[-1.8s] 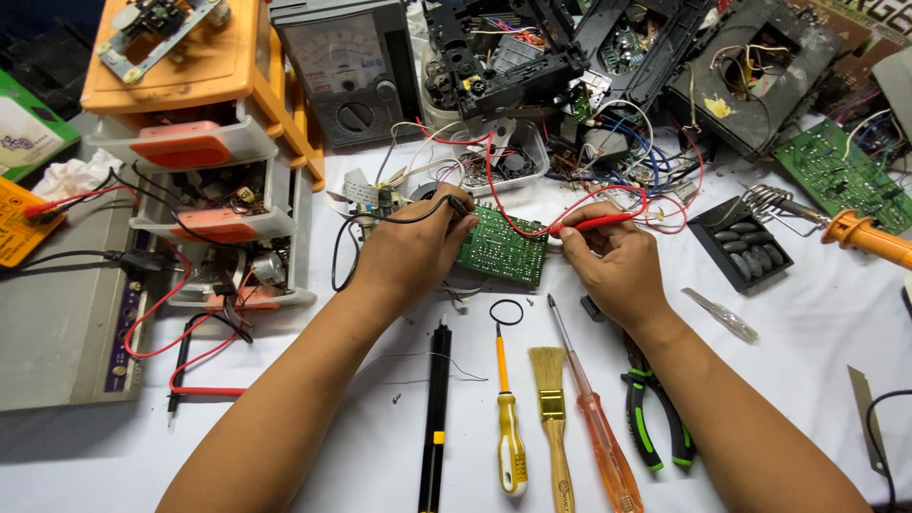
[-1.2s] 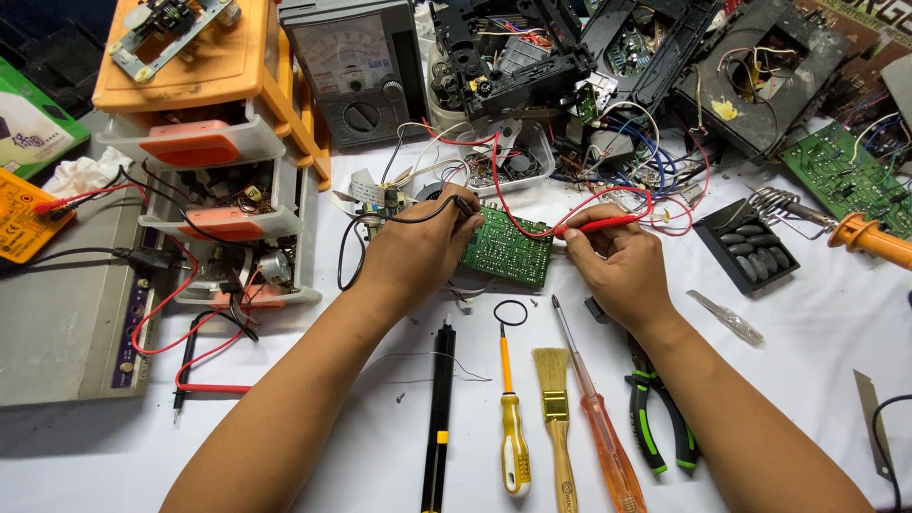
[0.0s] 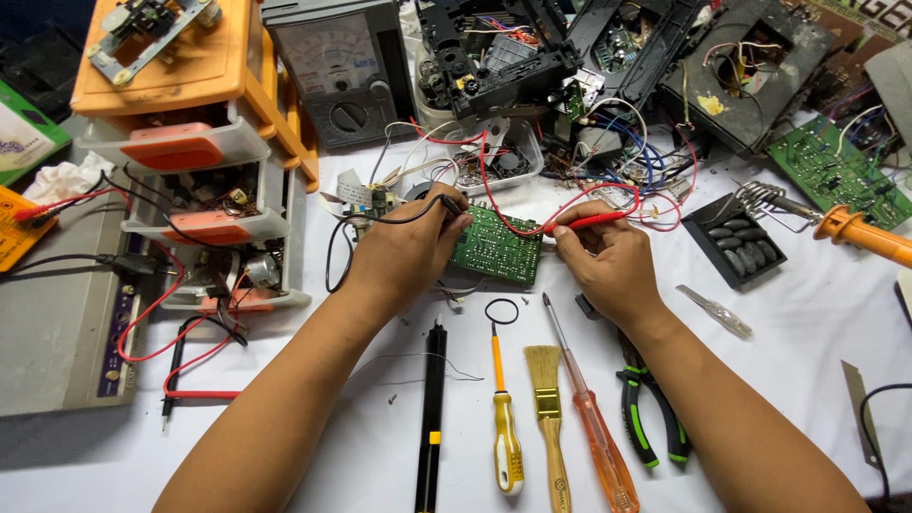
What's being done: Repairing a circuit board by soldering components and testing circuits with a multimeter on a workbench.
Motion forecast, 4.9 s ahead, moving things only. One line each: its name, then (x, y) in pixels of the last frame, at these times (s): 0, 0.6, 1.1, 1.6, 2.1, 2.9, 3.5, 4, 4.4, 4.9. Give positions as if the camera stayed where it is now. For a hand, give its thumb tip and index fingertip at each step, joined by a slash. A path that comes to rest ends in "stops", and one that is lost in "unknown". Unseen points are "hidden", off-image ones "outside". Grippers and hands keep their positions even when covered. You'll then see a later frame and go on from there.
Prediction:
red multimeter probe: (589, 221) (592, 221) (591, 220) (591, 220) (590, 220) (579, 223) (579, 224) (578, 223) (579, 223) (641, 167)
right hand: (564, 229)/(561, 226) (562, 231)/(559, 228) (562, 231)/(560, 230) (561, 234)/(560, 229) (562, 233)/(560, 228) (550, 228)/(548, 220) (550, 230)/(547, 220) (550, 229)/(547, 221) (549, 228)/(546, 220) (599, 181)/(600, 169)

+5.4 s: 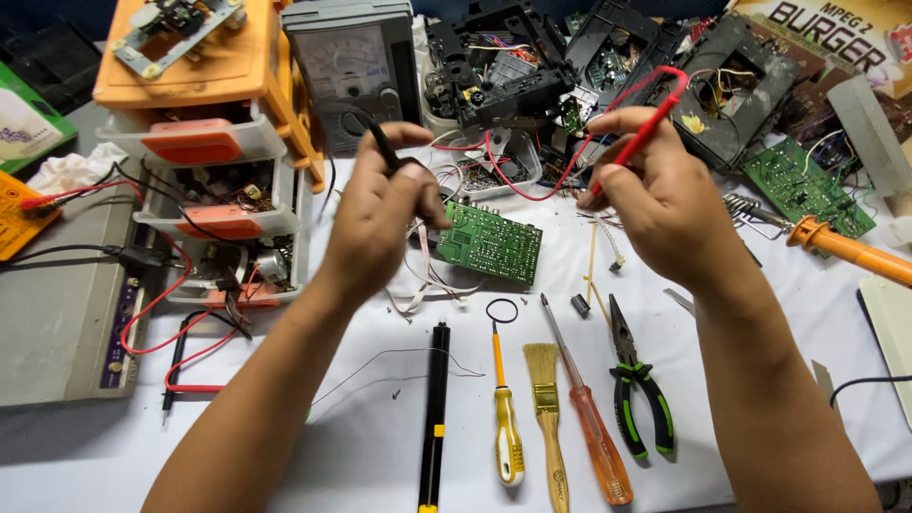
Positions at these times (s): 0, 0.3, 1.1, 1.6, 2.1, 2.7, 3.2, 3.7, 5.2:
red multimeter probe: (638, 140) (520, 56) (364, 156) stops
black multimeter probe: (385, 147) (240, 92) (326, 230) (357, 282) stops
orange soldering iron: (832, 242) (832, 242) (832, 242) (832, 242) (832, 242) (864, 250) (813, 232) (752, 211) (668, 267)
thin solder wire: (420, 349) (420, 349) (420, 349) (420, 349) (420, 349) (382, 303) (431, 279) (483, 235) (507, 221)
green solder spool: hidden (293, 406) (293, 406) (293, 406) (293, 406) (293, 406) (343, 394) (394, 364) hidden
left hand: (415, 168)/(427, 143) (267, 125)/(283, 96) (339, 296)/(342, 241) (353, 368)/(353, 318) (390, 359)/(395, 337) (373, 315)/(389, 310) (424, 275)/(429, 285) (478, 250)/(460, 259) (498, 233)/(496, 231)
right hand: (609, 169)/(591, 136) (507, 108)/(483, 70) (401, 148)/(376, 122) (616, 234)/(604, 252) (831, 302)/(870, 294) (883, 248)/(877, 244) unknown

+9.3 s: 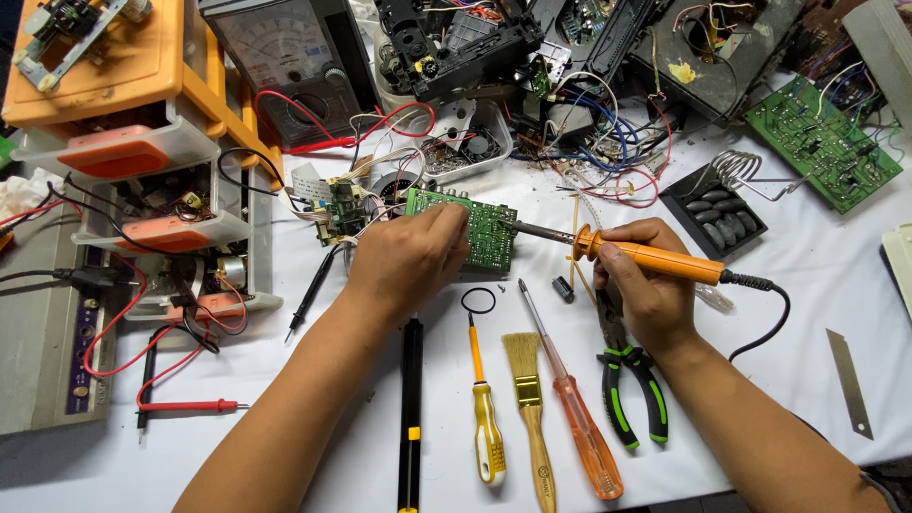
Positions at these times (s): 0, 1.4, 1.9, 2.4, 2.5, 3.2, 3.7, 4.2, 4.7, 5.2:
left hand: (452, 232)/(452, 228) (459, 235)/(454, 226) (458, 233)/(455, 226) (461, 232)/(457, 224) (460, 232)/(457, 224) (442, 213)/(452, 209) (455, 226)/(458, 222) (463, 229)/(452, 234) stops

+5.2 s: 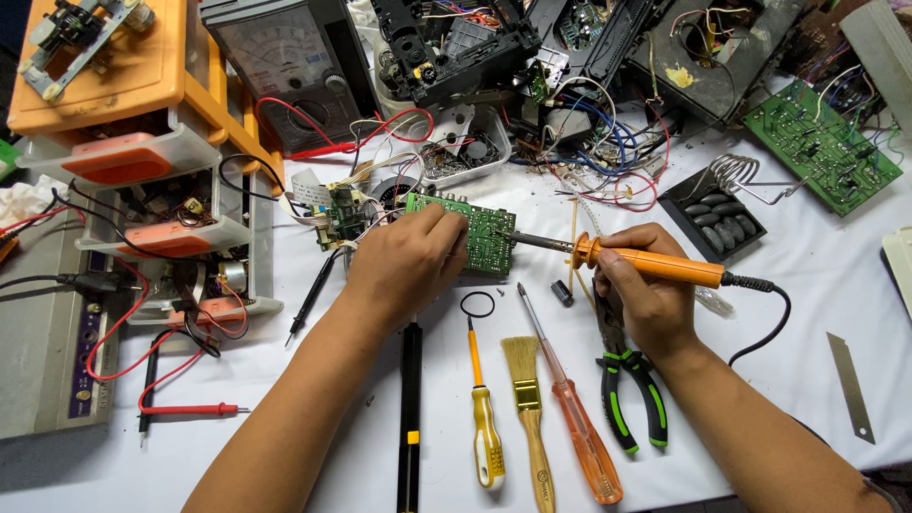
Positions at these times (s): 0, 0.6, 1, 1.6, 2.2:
left hand: (461, 235)/(450, 238) (463, 235)/(454, 237) (464, 235)/(455, 238) (456, 224)/(461, 223) (458, 239)/(452, 239)

